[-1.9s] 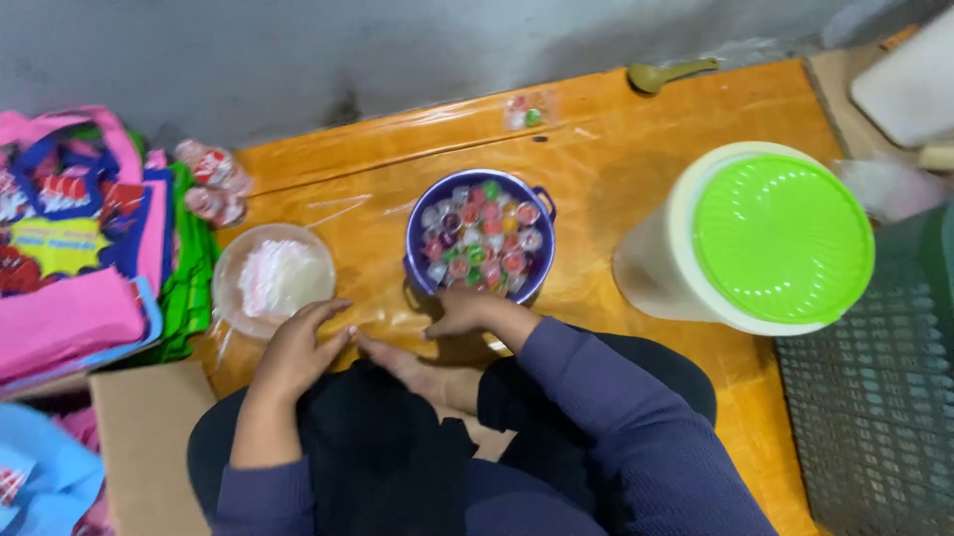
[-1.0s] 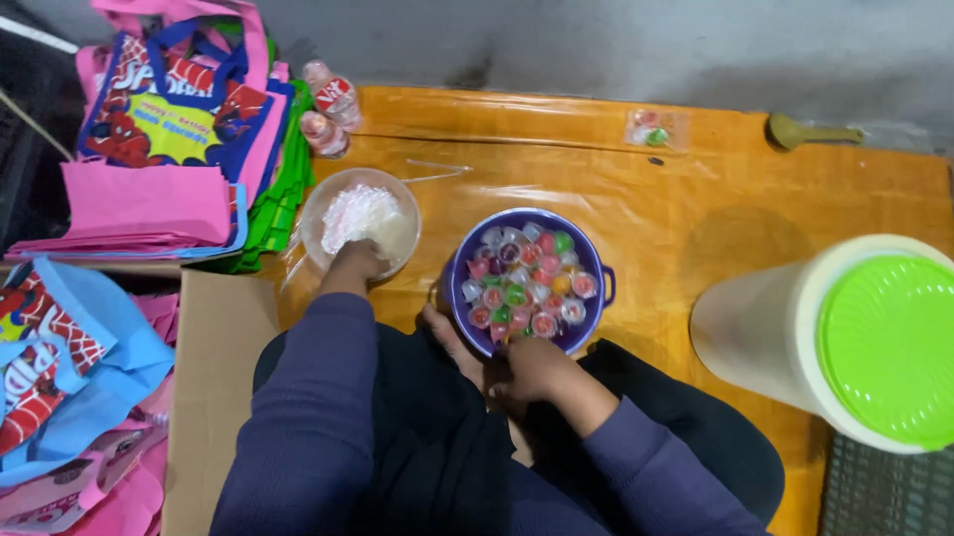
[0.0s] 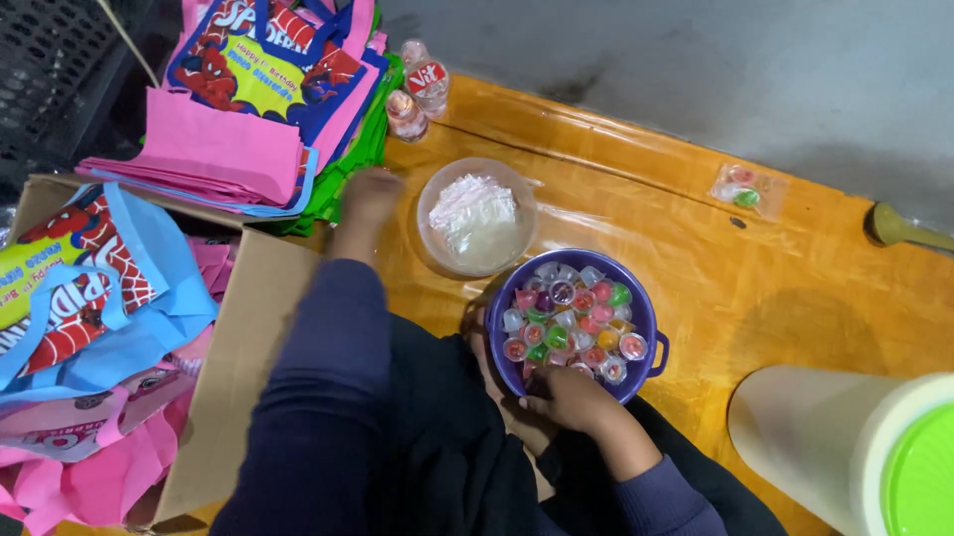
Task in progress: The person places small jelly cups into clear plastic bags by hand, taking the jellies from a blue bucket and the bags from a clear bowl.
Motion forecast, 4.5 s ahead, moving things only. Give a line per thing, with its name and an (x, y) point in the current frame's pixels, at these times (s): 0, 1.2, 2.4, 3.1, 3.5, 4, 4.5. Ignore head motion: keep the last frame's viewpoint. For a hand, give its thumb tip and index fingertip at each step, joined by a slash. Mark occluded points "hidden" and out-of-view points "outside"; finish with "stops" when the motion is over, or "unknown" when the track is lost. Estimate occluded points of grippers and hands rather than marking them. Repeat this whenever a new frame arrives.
small clear zip bag: hidden (539, 344) (557, 354) (545, 374) (521, 320) (505, 281) (516, 285)
left hand: (384, 175)/(389, 164) (448, 285)/(459, 280) (559, 350)/(540, 320) (541, 407)/(564, 355) (540, 351)/(540, 295) (528, 304)/(516, 250) (544, 314)/(525, 260)
right hand: (525, 403)/(532, 390) (517, 370)/(532, 312) (587, 366)/(587, 352) (556, 409)/(533, 375) (591, 342)/(588, 317) (636, 329)/(630, 302) (576, 338)/(579, 290)

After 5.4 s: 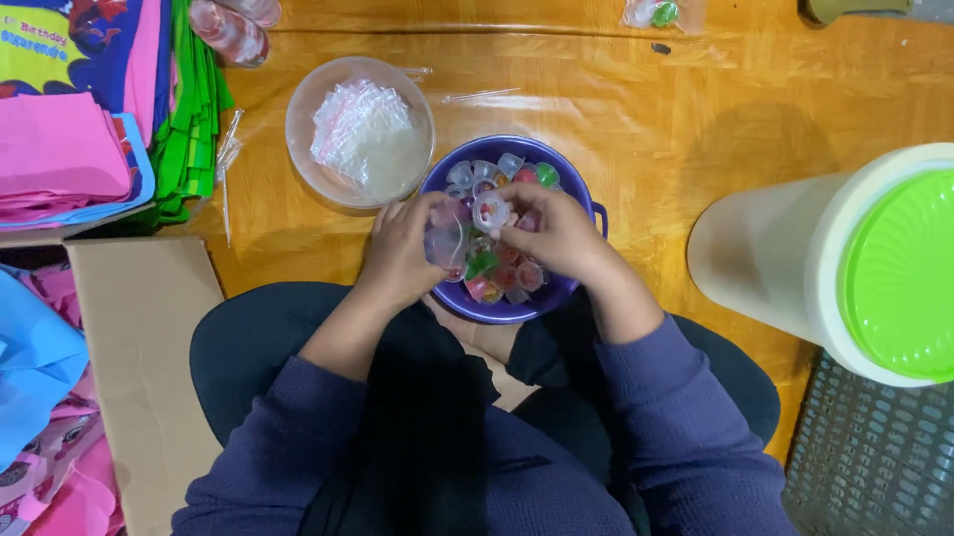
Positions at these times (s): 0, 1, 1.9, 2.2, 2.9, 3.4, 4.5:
small clear zip bag: (447, 237) (439, 244) (430, 254) (432, 261) (452, 270) (454, 255) (461, 252)
white-lidded jelly cup: (490, 211) (436, 244) hidden hidden hidden hidden hidden
red jelly cup: (522, 220) hidden (434, 273) (433, 279) hidden hidden hidden
green jelly cup: hidden hidden hidden hidden (449, 275) (444, 253) (454, 254)
left hand: (457, 271)/(448, 201) (456, 260)/(456, 207) (445, 257)/(450, 198) (449, 269)/(453, 211) (467, 303)/(476, 257) (480, 267)/(464, 223) (448, 227)/(449, 220)
right hand: (491, 240)/(486, 200) (498, 211)/(499, 193) (502, 234)/(494, 236) (512, 233)/(499, 227) (455, 279)/(452, 213) (479, 257)/(490, 255) (481, 240)/(478, 227)

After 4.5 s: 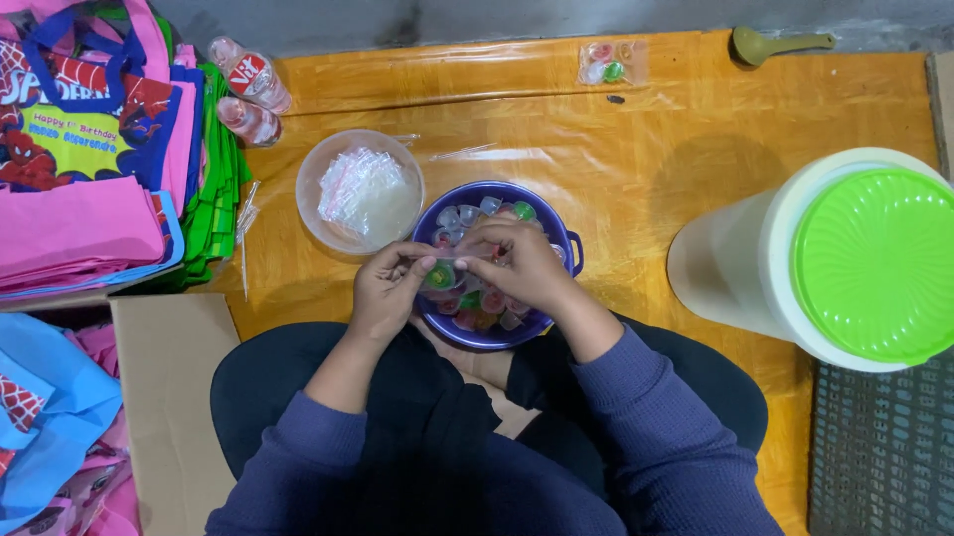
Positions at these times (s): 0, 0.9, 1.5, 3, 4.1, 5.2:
stack of clear plastic bags: (365, 195) (365, 195) (365, 195) (365, 195) (365, 195) (392, 201)
small clear zip bag: (446, 275) (451, 276) (447, 281) (450, 279) (494, 264) (567, 52)
green jelly cup: (440, 277) (451, 276) (447, 281) (441, 276) (482, 266) (576, 38)
left hand: (434, 255)/(435, 250) (443, 257)/(443, 251) (440, 259)/(441, 258) (436, 256)/(439, 254) (431, 261)/(435, 248) (385, 210)/(367, 197)
right hand: (461, 262)/(458, 251) (458, 259)/(458, 256) (450, 259)/(446, 257) (455, 270)/(457, 262) (514, 245)/(507, 252) (516, 203)/(510, 177)

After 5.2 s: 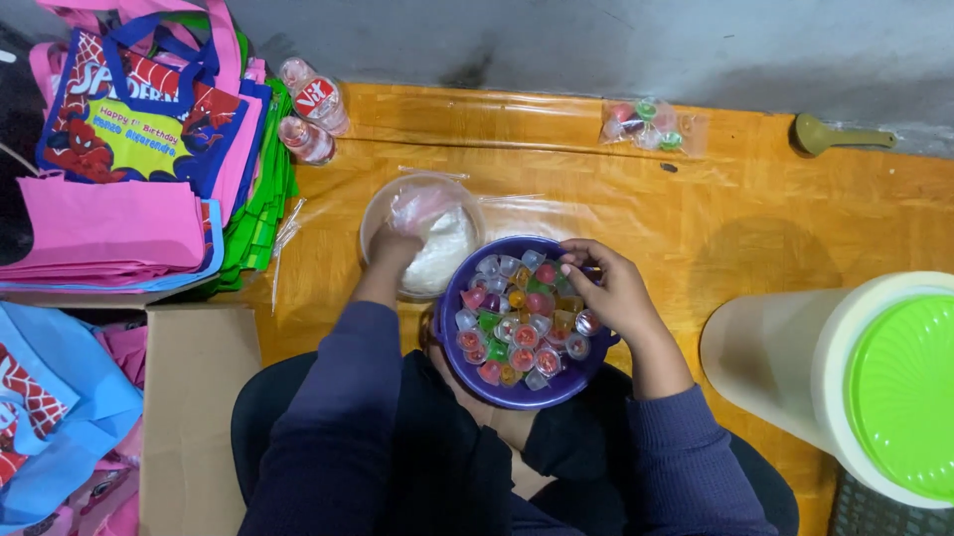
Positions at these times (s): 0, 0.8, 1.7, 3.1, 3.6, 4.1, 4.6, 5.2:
stack of clear plastic bags: (429, 235) (421, 297) (434, 292) (408, 246) (428, 268) stops
small clear zip bag: hidden hidden hidden (572, 267) (527, 293) (492, 292) (502, 310) (491, 302)
left hand: (422, 245)/(405, 228) (433, 293)/(376, 258) (374, 290)/(384, 275) (364, 241)/(391, 228) (390, 224)/(381, 223) (465, 280)/(490, 277) (480, 296)/(479, 300) (465, 273)/(464, 261)
right hand: (565, 271)/(562, 244) (431, 435)/(408, 348) (458, 360)/(466, 351) (617, 256)/(596, 264) (558, 270)/(555, 264) (459, 348)/(480, 319) (540, 272)/(538, 255) (510, 321)/(511, 275)

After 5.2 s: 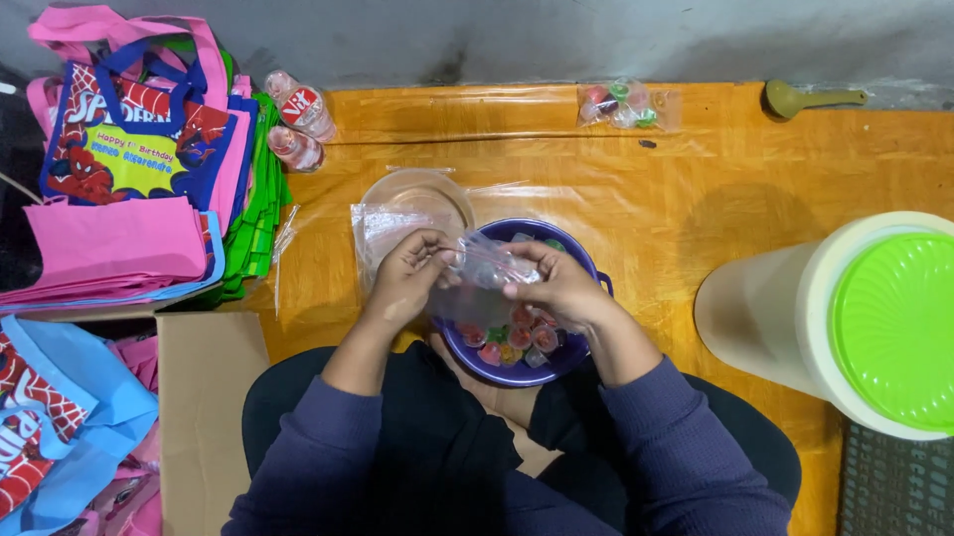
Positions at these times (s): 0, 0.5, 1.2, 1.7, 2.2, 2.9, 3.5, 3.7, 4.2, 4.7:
small clear zip bag: (480, 277) (436, 284) (300, 233) (438, 255) (522, 331) (504, 348) (509, 356) (506, 355) (451, 308) (470, 314)
left hand: (452, 252)/(451, 241) (408, 234)/(422, 244) (243, 210)/(261, 209) (422, 245)/(418, 227) (522, 343)/(510, 290) (509, 324)/(500, 326) (510, 399)/(524, 317) (509, 398)/(531, 344) (462, 333)/(450, 272) (474, 342)/(478, 282)
right hand: (498, 292)/(497, 250) (514, 250)/(503, 238) (462, 243)/(467, 221) (442, 274)/(442, 205) (543, 302)/(547, 306) (536, 367)/(530, 349) (493, 382)/(482, 355) (513, 369)/(505, 370) (570, 334)/(565, 326) (561, 306)/(557, 313)

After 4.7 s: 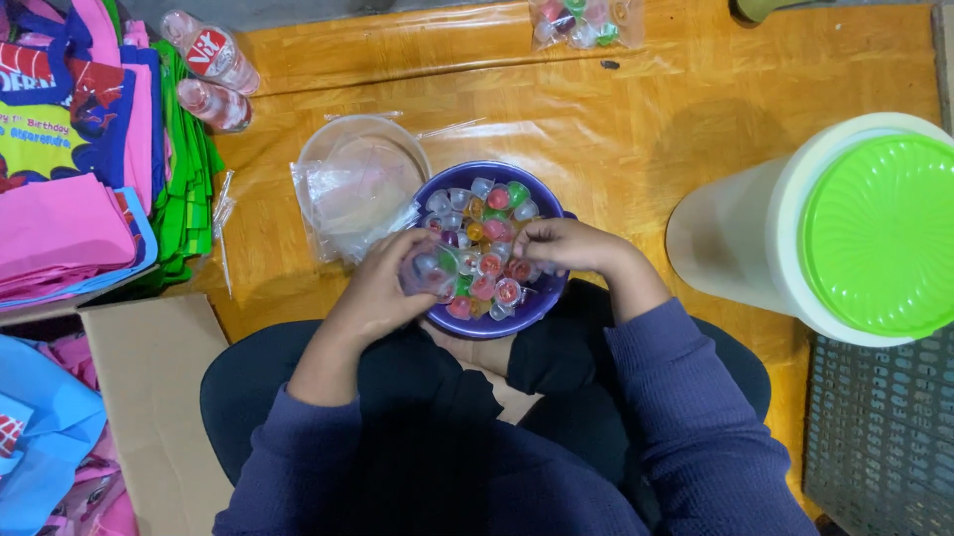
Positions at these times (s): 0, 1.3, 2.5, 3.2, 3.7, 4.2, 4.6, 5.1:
small clear zip bag: (428, 272) (440, 257) (414, 256) (461, 297) (468, 275) (470, 259) (468, 255) (470, 273)
orange jelly cup: hidden hidden hidden (456, 333) (451, 300) (446, 272) (444, 263) hidden
purple jelly cup: hidden hidden hidden (465, 289) (466, 274) (467, 261) (465, 255) (470, 268)
left hand: (435, 301)/(432, 237) (460, 274)/(445, 228) (426, 275)/(431, 219) (469, 322)/(485, 261) (480, 278)/(477, 246) (452, 240)/(451, 229) (426, 229)/(427, 221) (464, 254)/(466, 250)
right hand: (525, 252)/(522, 260) (507, 272)/(498, 267) (519, 306)/(512, 297) (481, 323)/(458, 275) (488, 265)/(497, 253) (509, 242)/(510, 237) (506, 240)/(505, 236) (478, 258)/(477, 254)

